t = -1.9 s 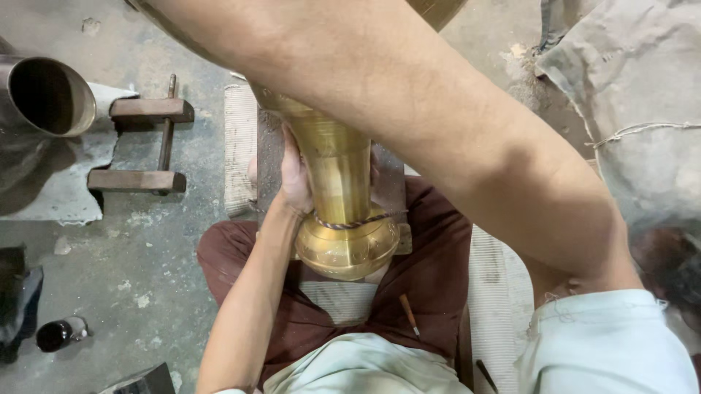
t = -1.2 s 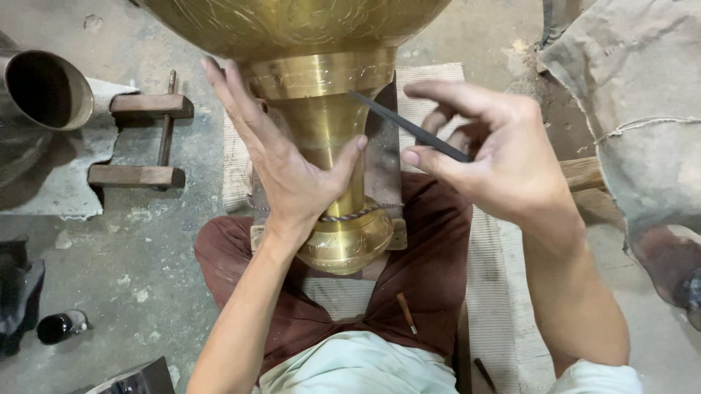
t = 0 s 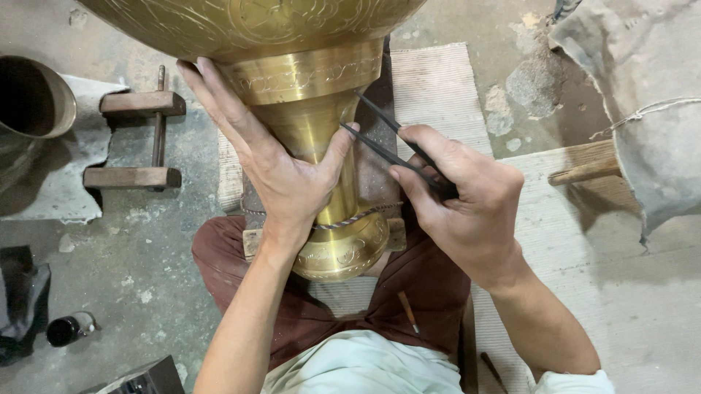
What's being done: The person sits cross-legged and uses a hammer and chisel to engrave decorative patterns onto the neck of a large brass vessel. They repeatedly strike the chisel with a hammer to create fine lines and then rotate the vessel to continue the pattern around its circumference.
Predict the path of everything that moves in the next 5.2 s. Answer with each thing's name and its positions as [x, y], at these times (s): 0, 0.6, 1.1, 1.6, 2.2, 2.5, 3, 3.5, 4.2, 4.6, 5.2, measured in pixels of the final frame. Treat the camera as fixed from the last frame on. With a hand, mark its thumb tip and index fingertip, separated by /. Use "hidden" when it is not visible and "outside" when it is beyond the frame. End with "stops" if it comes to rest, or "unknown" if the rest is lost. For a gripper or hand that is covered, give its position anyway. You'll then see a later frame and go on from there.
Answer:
large engraved brass vessel: [307, 77] [311, 79] [313, 79] [315, 80] [324, 78] [320, 75] [317, 77] [306, 78] [293, 91] [291, 95] [280, 102]
black metal divider compass: [410, 156] [414, 160] [430, 162] [374, 162] [377, 161] [379, 157] [369, 162] [377, 154] [395, 153] [395, 158] [402, 127]
right hand: [398, 166]/[409, 126] [398, 170]/[416, 133] [415, 170]/[433, 131] [404, 191]/[356, 155] [398, 192]/[361, 157] [405, 180]/[371, 156] [391, 192]/[349, 164] [392, 177]/[368, 142] [381, 185]/[371, 133] [376, 185]/[366, 132] [409, 131]/[365, 119]

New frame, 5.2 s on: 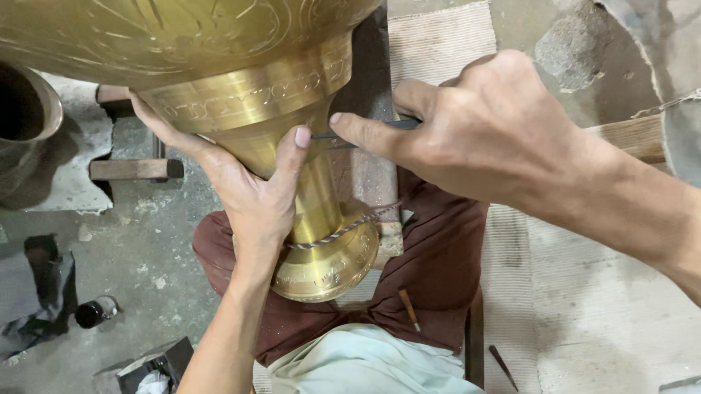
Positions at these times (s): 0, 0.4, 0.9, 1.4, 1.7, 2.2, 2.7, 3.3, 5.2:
large engraved brass vessel: [252, 98] [252, 100] [264, 92] [263, 94] [263, 94] [263, 95] [258, 100] [254, 103] [281, 72]
black metal divider compass: [389, 127] [379, 146] [392, 174] [390, 174] [389, 174] [384, 171] [391, 139] [386, 136] hidden
left hand: [300, 152]/[146, 132] [296, 152]/[147, 133] [324, 151]/[157, 116] [326, 158]/[150, 118] [325, 158]/[158, 122] [313, 147]/[162, 127] [311, 148]/[151, 124] [305, 147]/[153, 127] [227, 121]/[289, 84]
right hand: [398, 130]/[344, 119] [398, 155]/[341, 130] [386, 200]/[370, 140] [377, 204]/[360, 142] [374, 207]/[359, 143] [378, 201]/[351, 147] [412, 144]/[356, 142] [398, 137]/[346, 141] unknown

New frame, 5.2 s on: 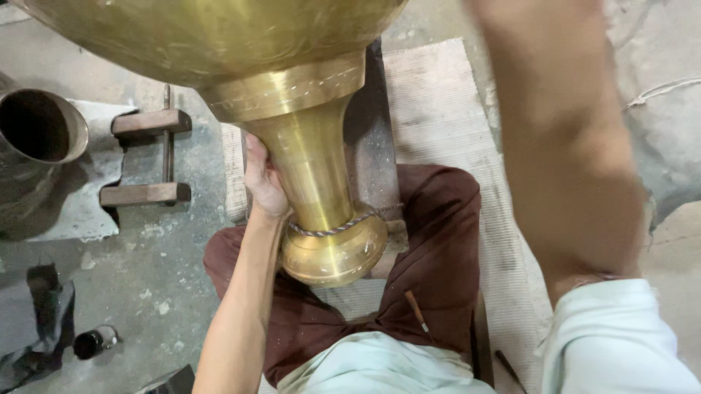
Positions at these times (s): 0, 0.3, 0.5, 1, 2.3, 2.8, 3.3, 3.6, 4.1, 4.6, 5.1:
large engraved brass vessel: [290, 93] [280, 109] [276, 93] [291, 91] [288, 96] stops
black metal divider compass: hidden hidden hidden [416, 155] [403, 157] [402, 158] [402, 158] [401, 160] stops
left hand: [245, 133]/[295, 105] [242, 122]/[336, 110] [247, 125]/[285, 98] [343, 147]/[207, 109] [340, 150]/[207, 120] unknown

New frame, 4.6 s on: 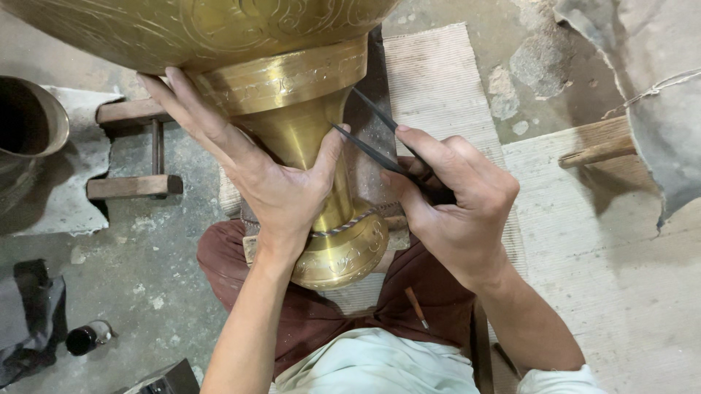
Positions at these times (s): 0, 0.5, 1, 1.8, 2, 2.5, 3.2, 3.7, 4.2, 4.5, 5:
large engraved brass vessel: [282, 82] [281, 84] [289, 80] [301, 77] [294, 75] [287, 84] [279, 96] [267, 109] [258, 115] [254, 115] [251, 109]
black metal divider compass: [402, 156] [400, 157] [368, 159] [369, 154] [373, 152] [367, 165] [383, 162] [385, 146] [379, 131] [377, 125] [368, 122]
left hand: [338, 146]/[191, 115] [338, 146]/[190, 118] [344, 133]/[199, 105] [340, 159]/[215, 104] [303, 144]/[198, 102] [311, 123]/[186, 95] [288, 130]/[174, 103] [272, 144]/[165, 111] [261, 148]/[174, 114] [259, 150]/[181, 112] [254, 144]/[167, 106]
right hand: [391, 172]/[404, 130] [396, 172]/[403, 131] [381, 191]/[355, 146] [398, 183]/[354, 152] [386, 175]/[369, 137] [355, 196]/[369, 139] [365, 192]/[362, 138] [379, 189]/[353, 135] [402, 137]/[346, 136] [402, 131]/[343, 132] [399, 129]/[340, 128]

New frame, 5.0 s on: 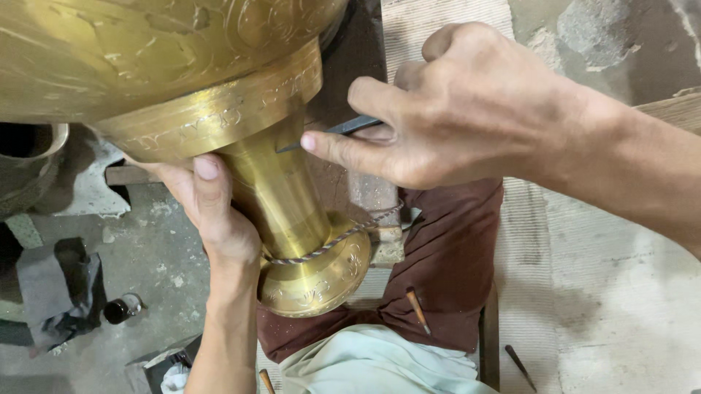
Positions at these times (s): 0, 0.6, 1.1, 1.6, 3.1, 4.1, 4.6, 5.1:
large engraved brass vessel: [215, 114] [258, 81] [284, 52] [284, 52] [279, 70] [275, 79] stops
black metal divider compass: [345, 129] [416, 262] [406, 317] [384, 339] stops
scriber with orange wooden handle: [418, 310] [418, 310] [418, 310] [440, 291] [252, 240] [260, 245] [275, 247] [278, 251]
left hand: [207, 165]/[128, 112] [229, 160]/[212, 94] [288, 183]/[267, 119] [305, 189]/[242, 121] [331, 233]/[249, 148] [328, 236]/[249, 153] [325, 242]/[249, 154] [321, 242]/[251, 154]
right hand: [388, 131]/[314, 135] [453, 213]/[480, 168] [452, 262]/[479, 232] [442, 282]/[450, 276] [326, 158]/[324, 162] [324, 168]/[333, 188] [331, 177]/[339, 199] [334, 181]/[342, 203]

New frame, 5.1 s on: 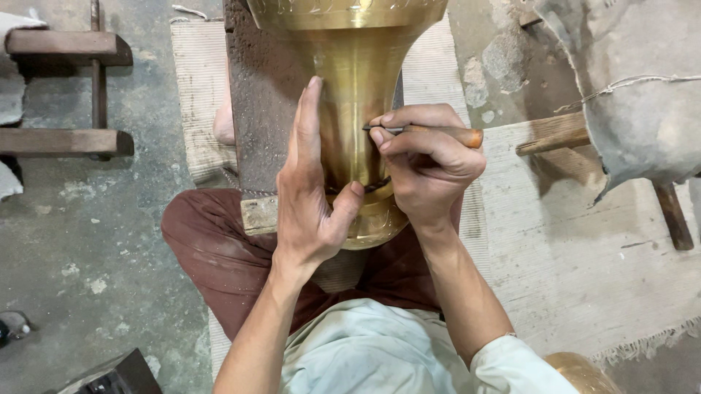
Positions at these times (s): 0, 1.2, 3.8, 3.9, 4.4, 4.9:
scriber with orange wooden handle: [426, 132] [424, 157] hidden [517, 47] [426, 108] [433, 106]
left hand: [354, 189]/[304, 92] [350, 182]/[308, 92] [337, 146]/[313, 74] [329, 145]/[307, 73] [361, 178]/[296, 91] [373, 193]/[305, 119]
right hand: [375, 130]/[387, 147] [375, 160]/[386, 174] outside [452, 38]/[456, 8] [379, 109]/[392, 86] [383, 101]/[389, 102]

